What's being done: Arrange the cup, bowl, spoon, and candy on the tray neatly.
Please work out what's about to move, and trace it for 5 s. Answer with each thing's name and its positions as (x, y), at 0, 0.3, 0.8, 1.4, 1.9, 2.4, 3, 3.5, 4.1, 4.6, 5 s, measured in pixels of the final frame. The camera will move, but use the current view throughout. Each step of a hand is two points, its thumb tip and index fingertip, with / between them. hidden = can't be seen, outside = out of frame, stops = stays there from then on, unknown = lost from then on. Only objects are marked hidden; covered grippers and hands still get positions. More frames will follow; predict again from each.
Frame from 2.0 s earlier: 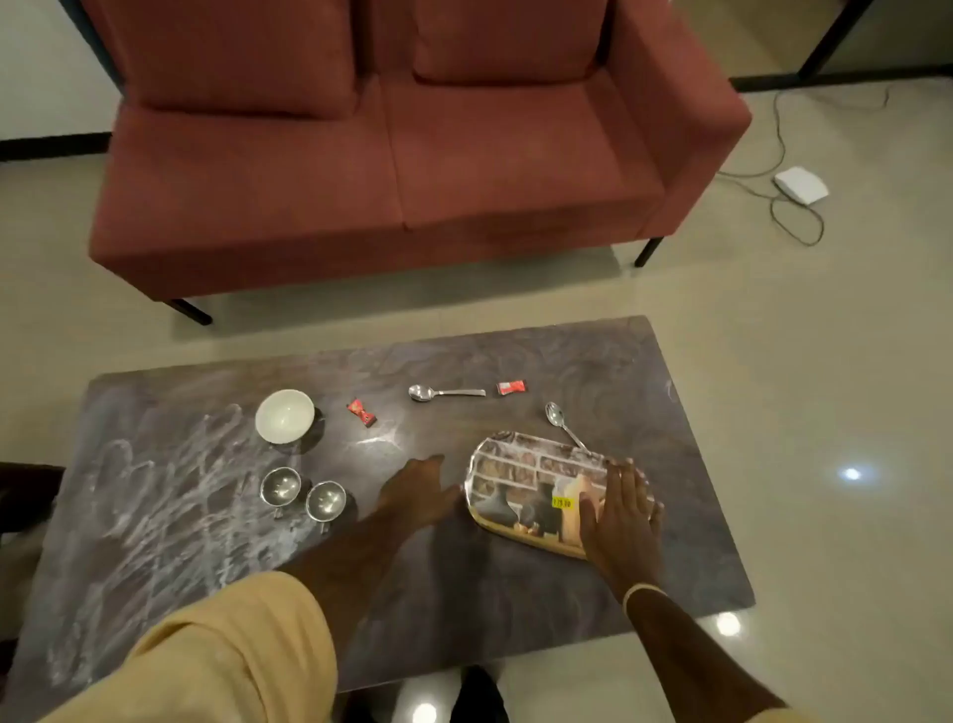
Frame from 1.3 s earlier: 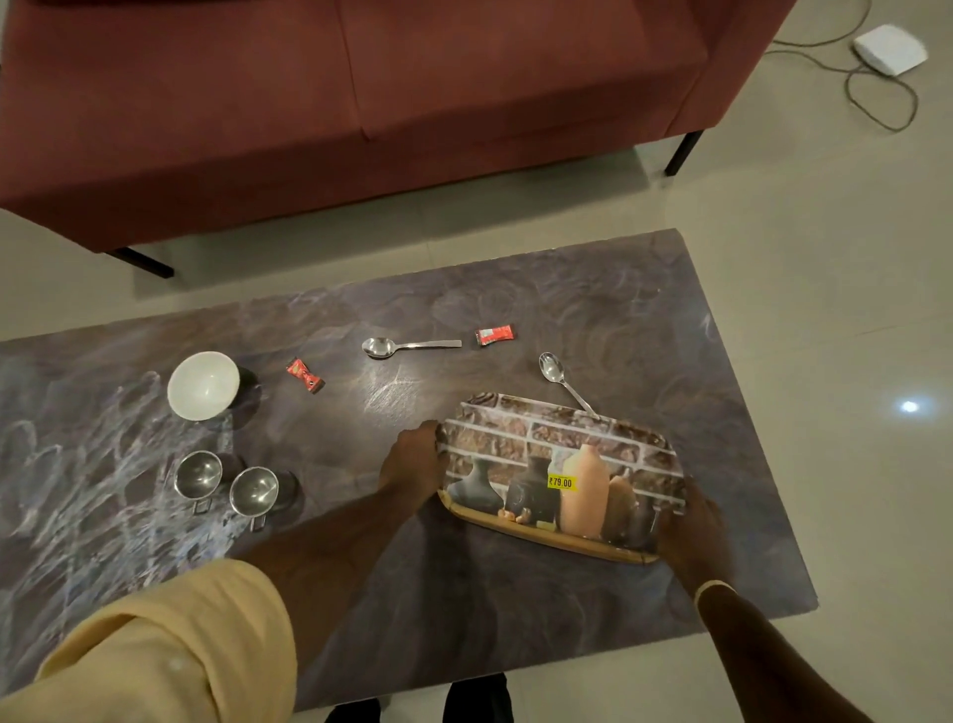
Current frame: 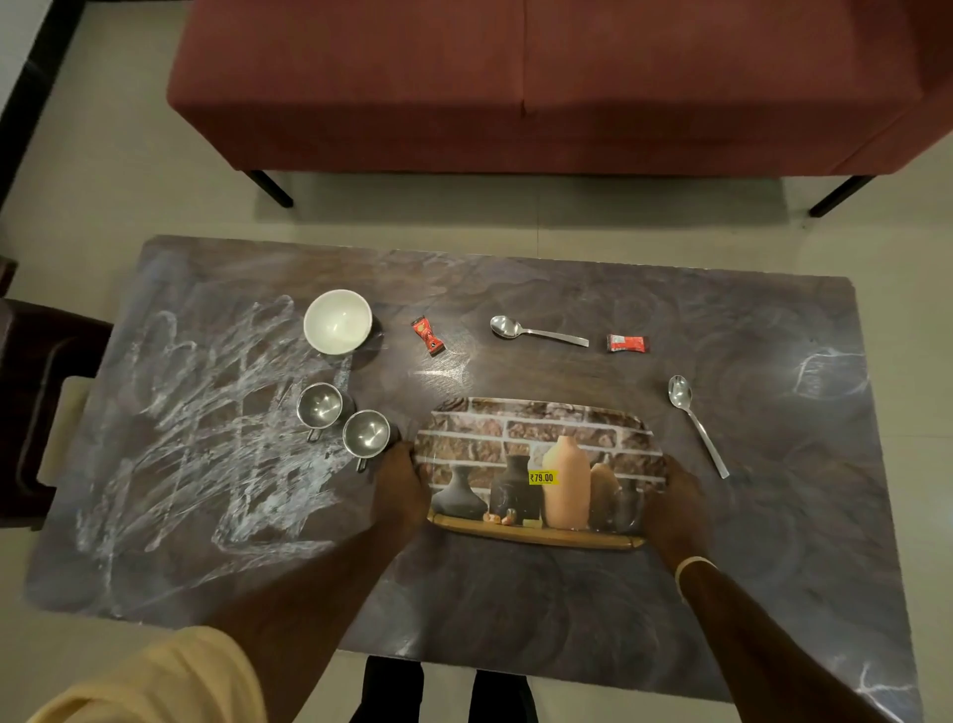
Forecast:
small steel cup: (366, 434) (366, 434) (366, 434) (369, 433) (367, 433) (393, 419) (523, 429) (532, 430) stops
small steel cup: (320, 405) (320, 405) (320, 405) (320, 405) (320, 405) (320, 405) (320, 405) (320, 405) (320, 405) (316, 406) (361, 399)
left hand: (420, 468)/(422, 463) (427, 468)/(424, 469) (324, 472)/(320, 468) (313, 437)/(313, 431) (309, 436)/(314, 443) (358, 444)/(365, 447) (505, 447)/(498, 417) (515, 447)/(505, 415) (354, 458)/(338, 452) (310, 437)/(323, 446) (367, 437)/(375, 450)
right hand: (647, 484)/(644, 466) (639, 485)/(662, 463) (467, 470)/(480, 463) (352, 463)/(355, 486) (364, 459)/(357, 483) (382, 445)/(377, 467) (517, 458)/(507, 484) (527, 459)/(516, 482) (394, 474)/(398, 473) (336, 406)/(330, 423) (386, 402)/(374, 417)

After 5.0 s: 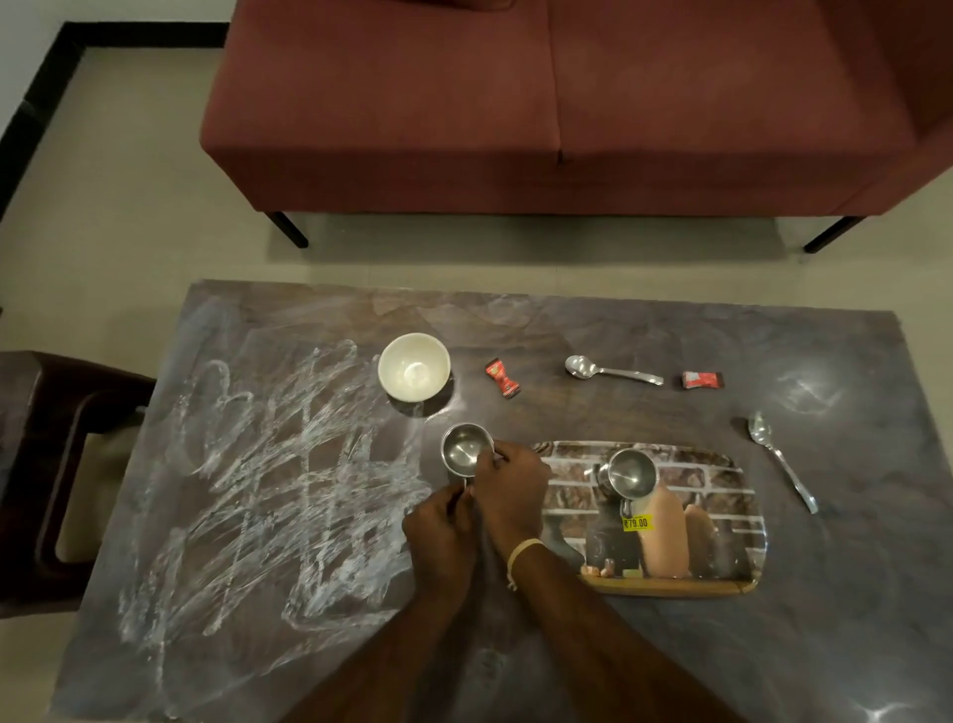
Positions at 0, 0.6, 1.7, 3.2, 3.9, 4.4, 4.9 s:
small steel cup: (468, 450) (563, 481) (576, 470) stops
white bowl: (414, 368) (414, 368) (414, 368) (551, 564) (608, 554) (593, 554) (596, 554)
left hand: (468, 491)/(479, 504) (564, 518)/(570, 531) (403, 412)/(395, 416) (523, 596)/(536, 616) (584, 572)/(581, 564) (567, 576)/(567, 567) (541, 521)/(548, 520)
right hand: (489, 452)/(478, 468) (591, 482)/(580, 492) (530, 402)/(536, 394) (589, 578)/(587, 560) (643, 575)/(632, 556) (629, 576)/(620, 563) (746, 568)/(733, 578)

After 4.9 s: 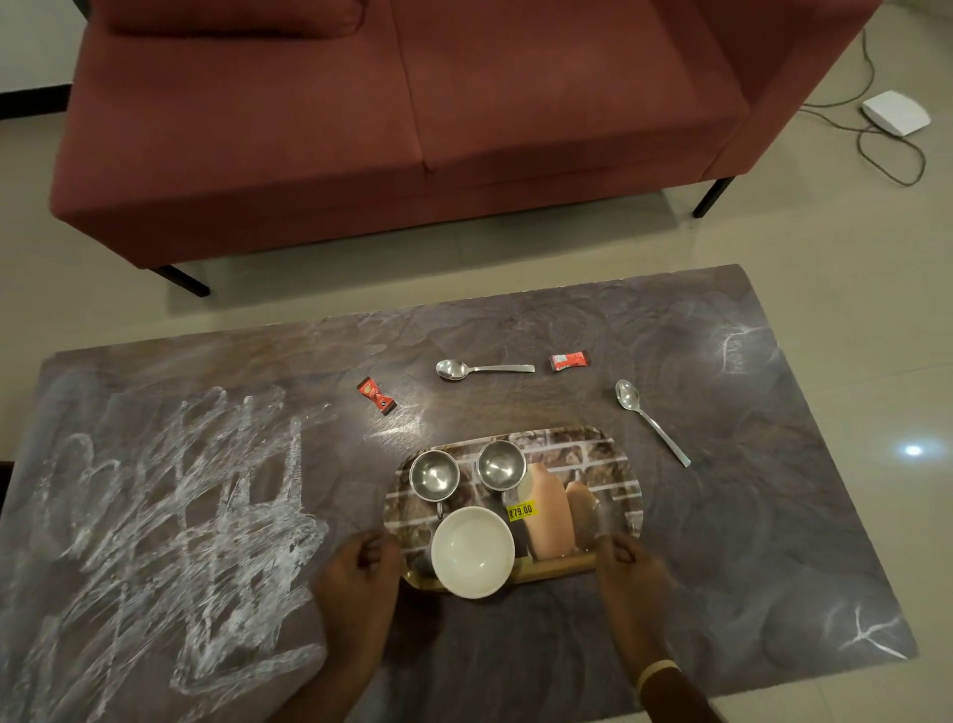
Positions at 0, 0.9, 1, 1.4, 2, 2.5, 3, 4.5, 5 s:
steel spoon: (652, 423) (652, 423) (652, 423) (654, 424) (647, 439) (582, 506) (568, 507) stops
steel spoon: (485, 368) (485, 368) (485, 368) (485, 368) (485, 368) (485, 368) (485, 368) (497, 379) (574, 353)
left hand: (399, 532)/(404, 530) (632, 491)/(645, 494) (626, 492)/(637, 498) (626, 488)/(634, 493) (601, 501)/(620, 511) (554, 526)/(564, 524) (568, 556)/(579, 557) (420, 494)/(430, 496) (495, 536)/(506, 533)
right hand: (609, 534)/(597, 547) (633, 382)/(627, 354) (628, 383)/(616, 359) (620, 388)/(607, 389) (695, 413)/(688, 408) (638, 493)/(634, 484) (621, 491)/(616, 481) (466, 359)/(453, 357) (613, 306)/(611, 317)

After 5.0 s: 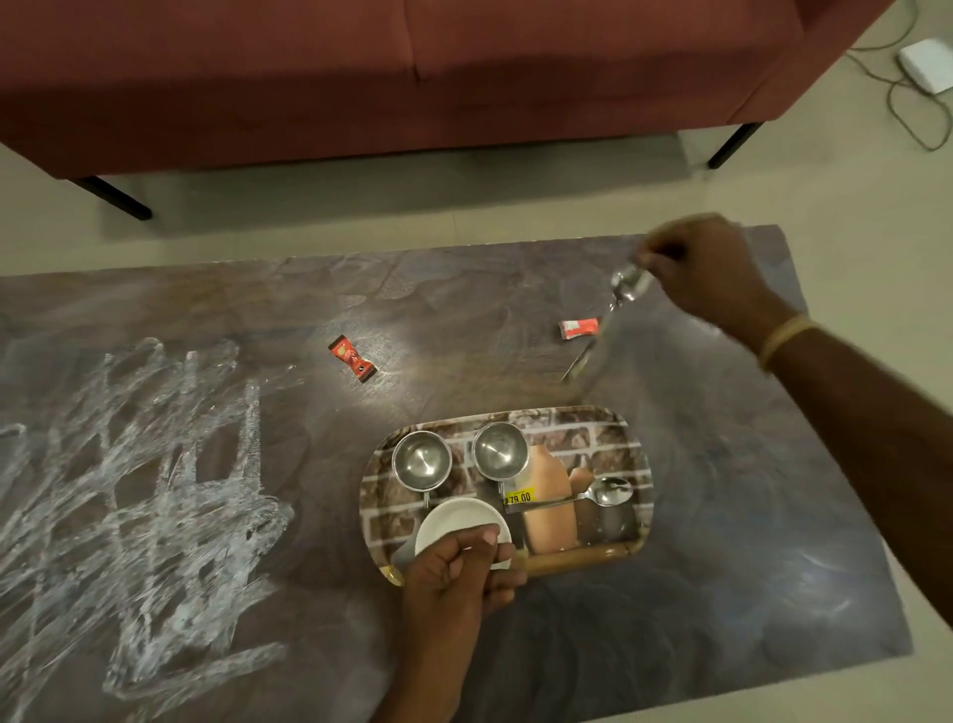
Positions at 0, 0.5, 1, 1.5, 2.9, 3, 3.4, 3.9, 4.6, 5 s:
steel spoon: (603, 325) (604, 528) (584, 527) stops
red and white wrapped candy: (579, 328) (579, 328) (579, 328) (579, 328) (589, 343) (593, 359) (560, 457) stops
left hand: (496, 544)/(510, 541) (661, 652)/(585, 548) (632, 610)/(580, 530) (621, 594)/(588, 533) (575, 340)/(578, 336) (578, 358)/(577, 355) (561, 439)/(566, 436) (560, 436)/(561, 423) (348, 347)/(339, 334) (330, 344)/(335, 333)
right hand: (654, 268)/(650, 281) (669, 517)/(658, 518) (639, 512)/(632, 504) (641, 513)/(639, 531) (600, 346)/(605, 352) (605, 370)/(609, 388) (567, 468)/(576, 472) (565, 462)/(580, 465) (405, 377)/(406, 376) (373, 363)/(383, 366)

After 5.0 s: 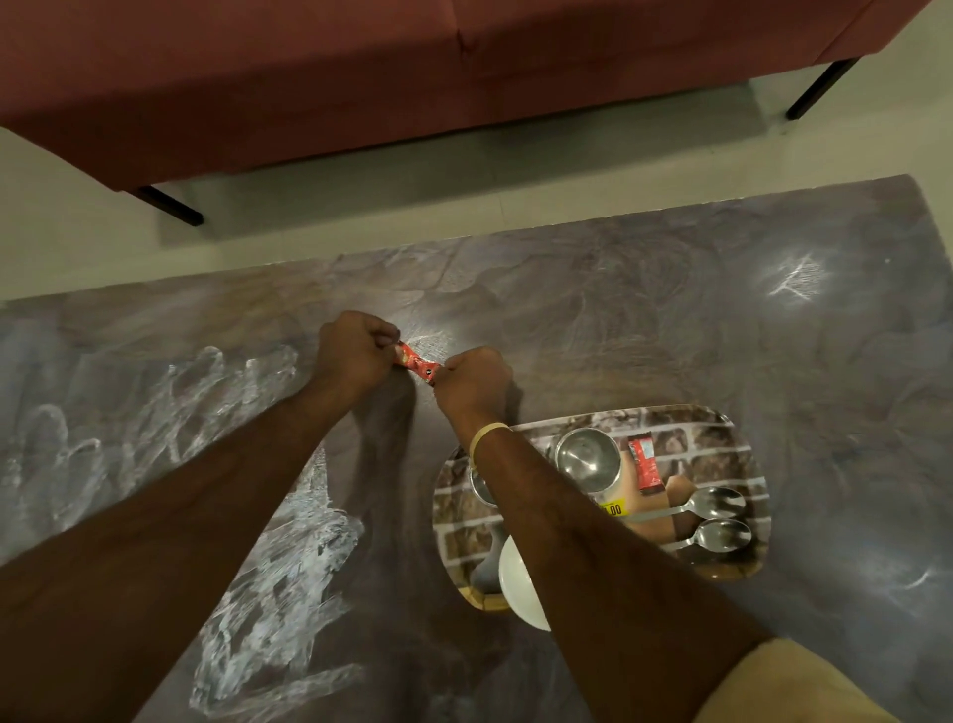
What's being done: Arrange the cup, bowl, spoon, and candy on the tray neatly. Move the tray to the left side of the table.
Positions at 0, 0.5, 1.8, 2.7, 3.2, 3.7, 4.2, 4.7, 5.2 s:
printed serving tray: (602, 504) (602, 504) (602, 504) (595, 509) (598, 507) (603, 514) (596, 531) (488, 537) (305, 567)
small steel cup: (587, 461) (587, 461) (587, 461) (587, 461) (587, 461) (587, 456) (570, 470) (443, 486) (235, 539)
small steel cup: (481, 480) (481, 480) (481, 480) (481, 480) (481, 480) (493, 465) (470, 477) (355, 519) (194, 606)
white bowl: (524, 581) (524, 581) (524, 581) (524, 581) (524, 581) (551, 570) (531, 597) (440, 624) (296, 657)
steel spoon: (676, 510) (676, 510) (676, 510) (676, 510) (676, 510) (687, 525) (687, 546) (561, 531) (342, 524)
steel spoon: (683, 544) (683, 544) (683, 544) (683, 544) (683, 544) (694, 561) (695, 588) (576, 571) (366, 551)
red and white wrapped candy: (645, 462) (645, 462) (645, 462) (645, 462) (645, 462) (648, 462) (642, 472) (524, 466) (313, 480)
red twisted-wrapper candy: (418, 362) (506, 340) (682, 449) (685, 451) (685, 451) (692, 453) (691, 462) (563, 443) (328, 447)
left hand: (390, 346)/(395, 334) (481, 329)/(492, 318) (674, 417)/(686, 421) (447, 464)/(448, 455) (449, 518)/(451, 532) (451, 519)/(452, 540) (422, 540)/(425, 565) (329, 593)/(333, 612) (193, 701)/(205, 716)
right hand: (436, 365)/(446, 367) (518, 352)/(517, 345) (700, 465)/(691, 466) (768, 485)/(753, 459) (755, 488)/(735, 457) (758, 490)/(740, 462) (760, 505)/(739, 478) (642, 463)/(618, 437) (400, 417)/(371, 405)

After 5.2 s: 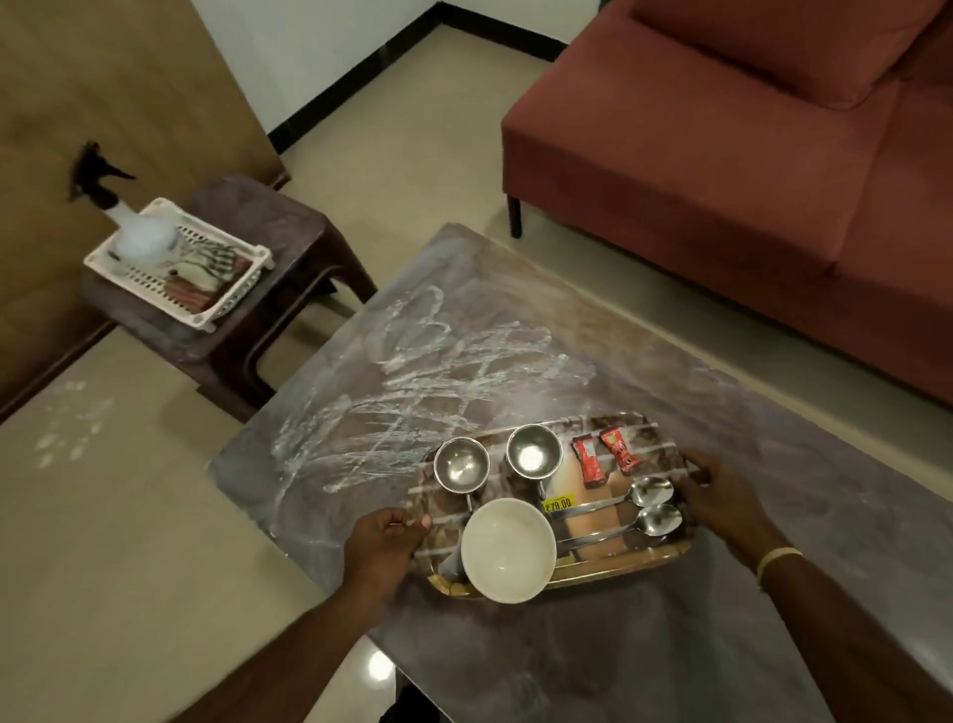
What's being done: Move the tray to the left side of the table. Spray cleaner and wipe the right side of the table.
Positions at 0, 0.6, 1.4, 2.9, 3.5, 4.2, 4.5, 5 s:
printed serving tray: (551, 504) (423, 416) (411, 392) (406, 376) stops
small steel cup: (533, 452) (400, 382) (390, 369) (378, 357) stops
small steel cup: (462, 465) (343, 419) (338, 409) hidden hidden (327, 397) (327, 397) hidden
white bowl: (509, 550) (401, 460) (395, 431) hidden hidden (394, 427) stops
steel spoon: (612, 501) (468, 390) (448, 364) stops
steel spoon: (619, 529) (482, 405) (462, 375) stops
red and white wrapped candy: (588, 459) (444, 367) (424, 348) stops
red twisted-wrapper candy: (619, 449) (463, 349) (440, 327) stops
white spray bottle with black trigger: (137, 227) (137, 227) (137, 227) (124, 216) (134, 218) (214, 267) (457, 504) (714, 658)
checked cloth: (204, 265) (204, 265) (204, 265) (191, 256) (195, 242) (384, 247) (635, 429) outside
left hand: (426, 517)/(424, 531) (333, 474)/(331, 490) (333, 461)/(326, 476) (141, 223)/(126, 188) (150, 184)/(146, 169) (262, 237)/(278, 230) (498, 451)/(518, 438) (825, 606)/(832, 607)
right hand: (672, 471)/(656, 448) (514, 349)/(499, 336) (487, 315)/(484, 301) (171, 271)/(195, 241) (190, 242)/(202, 237) (402, 238)/(392, 240) (645, 420)/(633, 411) outside

